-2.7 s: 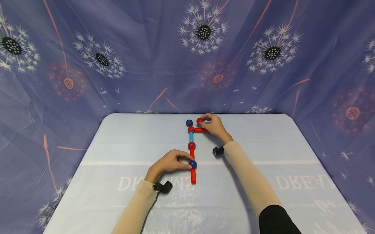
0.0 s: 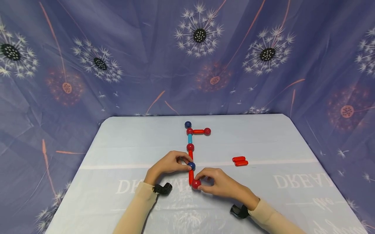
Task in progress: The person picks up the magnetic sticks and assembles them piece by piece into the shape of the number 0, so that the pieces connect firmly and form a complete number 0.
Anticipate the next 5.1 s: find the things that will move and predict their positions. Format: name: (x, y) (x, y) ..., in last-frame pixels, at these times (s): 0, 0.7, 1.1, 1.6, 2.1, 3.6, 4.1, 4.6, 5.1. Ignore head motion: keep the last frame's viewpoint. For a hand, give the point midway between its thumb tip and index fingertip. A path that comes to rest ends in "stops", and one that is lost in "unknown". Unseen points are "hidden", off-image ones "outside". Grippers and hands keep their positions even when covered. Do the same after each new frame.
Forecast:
red magnetic ball: (196, 184) (194, 191) (192, 189) (192, 190) (192, 189) (195, 188) (209, 180) (212, 166) (212, 164)
right hand: (197, 187) (192, 193) (192, 192) (191, 192) (191, 191) (193, 193) (206, 184) (209, 169) (207, 167)

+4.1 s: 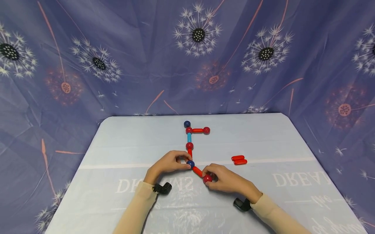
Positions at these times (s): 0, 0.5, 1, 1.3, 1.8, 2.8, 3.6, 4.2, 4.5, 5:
red magnetic ball: (208, 179) (211, 165) stops
red magnetic stick: (238, 158) (238, 158) (238, 158) (238, 158) (238, 158) (238, 158) (238, 154) (236, 152) (235, 151) (226, 151)
right hand: (205, 183) (208, 168) (206, 166) (206, 167) (207, 169) (239, 154) (237, 155) (235, 152) (233, 150) (224, 149)

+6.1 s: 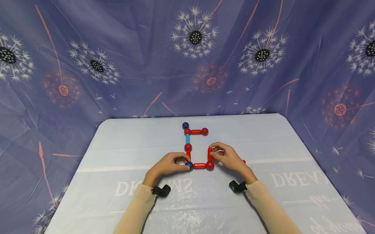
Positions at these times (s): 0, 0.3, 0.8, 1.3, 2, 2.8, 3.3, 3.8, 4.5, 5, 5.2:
dark blue magnetic ball: (185, 125) (185, 125) (185, 125) (185, 125) (185, 125) (184, 124) (183, 123) (196, 130) (205, 141) (208, 145) (208, 145)
left hand: (190, 167) (190, 167) (191, 167) (186, 157) (182, 130) (184, 124) (183, 123) (196, 130) (206, 141) (208, 144) (208, 145)
right hand: (211, 152) (210, 155) (210, 160) (210, 160) (210, 160) (211, 169) (209, 167) stops

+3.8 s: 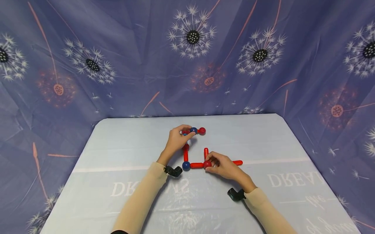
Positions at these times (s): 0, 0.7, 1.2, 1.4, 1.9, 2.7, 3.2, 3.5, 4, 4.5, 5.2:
red magnetic stick: (237, 162) (237, 162) (237, 162) (237, 162) (237, 162) (237, 162) (237, 162) (237, 162) (236, 162) (224, 150) (210, 141)
dark blue magnetic ball: (193, 131) (203, 141) (206, 145) stops
left hand: (193, 130) (204, 141) (205, 145) (206, 145) (204, 142) (187, 146) stops
right hand: (206, 167) (206, 167) (206, 167) (206, 167) (206, 166) (206, 166) (218, 158) (228, 157) (233, 165) (221, 150) (209, 139)

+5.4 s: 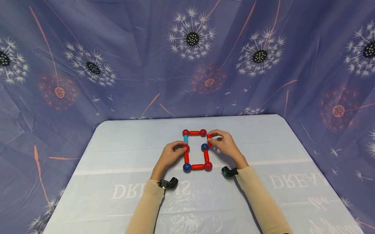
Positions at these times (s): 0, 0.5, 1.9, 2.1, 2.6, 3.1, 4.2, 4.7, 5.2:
right hand: (208, 139) (208, 134) (207, 139) (207, 139) (208, 140) (206, 145) (208, 143) (208, 143) (208, 147)

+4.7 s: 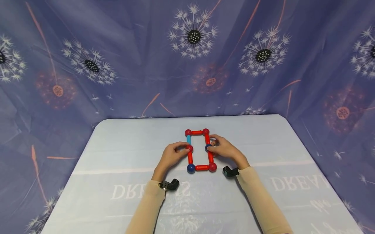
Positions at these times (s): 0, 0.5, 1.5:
red magnetic ball: (212, 167) (212, 167) (203, 156)
red magnetic stick: (210, 157) (210, 157) (202, 147)
red magnetic stick: (207, 140) (207, 139) (200, 131)
dark blue magnetic ball: (209, 148) (208, 147) (201, 138)
magnetic stick and ball assembly: (190, 149) (189, 149) (183, 140)
left hand: (189, 149) (189, 149) (182, 138)
right hand: (208, 143) (209, 147) (200, 138)

